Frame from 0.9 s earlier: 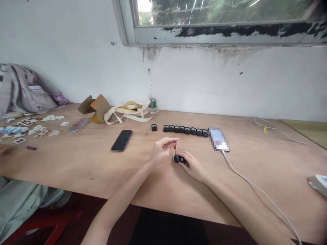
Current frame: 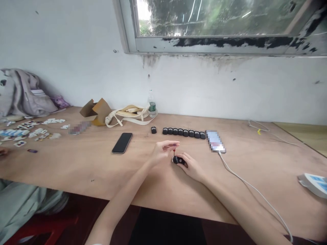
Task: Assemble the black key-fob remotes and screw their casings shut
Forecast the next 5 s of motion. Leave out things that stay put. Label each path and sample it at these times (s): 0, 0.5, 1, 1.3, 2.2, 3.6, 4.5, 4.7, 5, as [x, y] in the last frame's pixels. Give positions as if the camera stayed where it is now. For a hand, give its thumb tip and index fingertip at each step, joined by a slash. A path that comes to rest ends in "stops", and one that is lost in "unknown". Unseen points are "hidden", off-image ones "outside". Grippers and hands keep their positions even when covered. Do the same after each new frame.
small red-handled screwdriver: [174, 150] [173, 149] [173, 149] [171, 149] [174, 150] [164, 141] [162, 141] [160, 143] [161, 144]
black key-fob remote: [178, 161] [178, 160] [178, 161] [178, 161] [178, 161] [180, 159] [184, 150] stops
left hand: [175, 147]/[179, 144] [177, 147]/[179, 141] [178, 147]/[178, 145] [176, 145]/[176, 140] [177, 151]/[181, 149] [165, 136]/[162, 135] [160, 147]/[162, 141] [157, 145]/[160, 143] [161, 146]/[162, 143]
right hand: [180, 163]/[175, 158] [180, 163]/[174, 157] [180, 163]/[174, 157] [179, 163]/[174, 158] [179, 163]/[174, 157] [181, 161]/[177, 157] [187, 152]/[185, 147] stops

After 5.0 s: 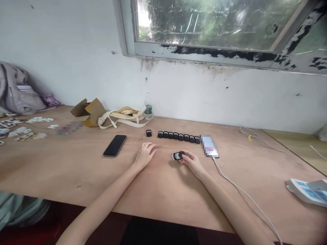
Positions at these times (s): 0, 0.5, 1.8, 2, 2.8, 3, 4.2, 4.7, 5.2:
left hand: [155, 150]/[157, 146] [161, 153]/[163, 153] [181, 156]/[178, 160] [183, 159]/[180, 162] [184, 159]/[180, 162] [184, 160]/[179, 163] [183, 159]/[179, 161] [183, 159]/[179, 164] [183, 161]/[179, 164]
right hand: [182, 155]/[180, 151] [177, 153]/[179, 147] [181, 148]/[179, 146] [180, 149]/[176, 150] [178, 150]/[174, 152] [177, 151]/[174, 152] [177, 151]/[174, 151] [178, 151]/[175, 152] [178, 152]/[178, 146]

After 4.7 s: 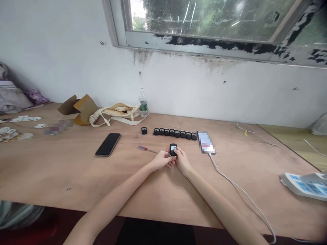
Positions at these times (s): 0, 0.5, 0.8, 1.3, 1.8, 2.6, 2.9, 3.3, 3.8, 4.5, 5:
small red-handled screwdriver: [147, 149] [147, 149] [147, 149] [147, 149] [147, 149] [147, 149] [147, 149] [147, 149] [131, 140] [124, 139] [125, 140]
black key-fob remote: [173, 150] [174, 151] [175, 150] [146, 129] [149, 128] stops
black key-fob remote: [156, 131] [156, 131] [156, 131] [156, 131] [156, 131] [156, 131] [169, 142] [177, 154] [173, 164] [170, 168] [170, 168]
left hand: [179, 157]/[175, 162] [178, 159]/[175, 162] [178, 156]/[176, 156] [148, 130]/[146, 126] [152, 125]/[151, 125] [158, 135]/[158, 126] [169, 147]/[169, 131] [161, 156]/[164, 147] [132, 139]/[133, 140] [121, 140]/[123, 142] [122, 141]/[124, 143]
right hand: [173, 149]/[170, 150] [174, 150]/[173, 144] [175, 149]/[174, 144] [175, 148]/[173, 146] [172, 150]/[169, 150] [171, 152]/[168, 151] [175, 148]/[169, 148] [177, 152]/[173, 153] [170, 166]/[167, 159] [169, 170]/[164, 164] [168, 170]/[163, 163]

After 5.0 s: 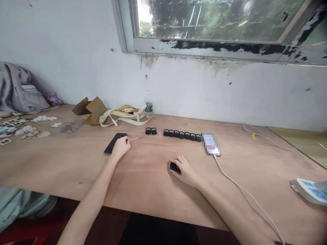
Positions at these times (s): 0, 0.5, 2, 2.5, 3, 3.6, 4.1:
small red-handled screwdriver: [131, 140] [132, 138] [169, 152] stops
black key-fob remote: [174, 167] [174, 167] [183, 159] stops
left hand: [129, 141]/[130, 142] [129, 139]/[131, 140] [164, 153]/[165, 155] stops
right hand: [172, 169]/[168, 163] [172, 169]/[168, 163] [180, 161]/[180, 156] stops

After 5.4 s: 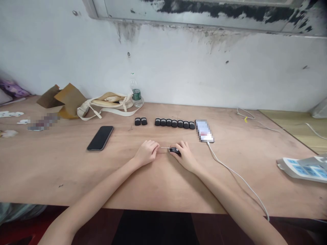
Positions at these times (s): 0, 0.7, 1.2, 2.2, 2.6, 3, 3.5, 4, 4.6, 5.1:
right hand: [172, 152]/[170, 149] [172, 152]/[171, 145] [173, 150]/[170, 150] [175, 148]/[173, 150] [175, 148]/[172, 150] [175, 148]/[172, 150] [175, 148]/[172, 150] [175, 149]/[172, 151] [176, 148]/[172, 150] [172, 150]/[172, 142]

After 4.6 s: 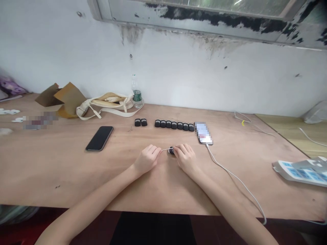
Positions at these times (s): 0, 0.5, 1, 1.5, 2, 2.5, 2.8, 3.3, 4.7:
right hand: [176, 150]/[172, 151] [172, 151]/[172, 143] [171, 153]/[172, 147] [171, 153]/[171, 147] [171, 153]/[171, 147] [171, 153]/[171, 147] [171, 153]/[171, 147] [171, 153]/[171, 147] [172, 154]/[170, 151]

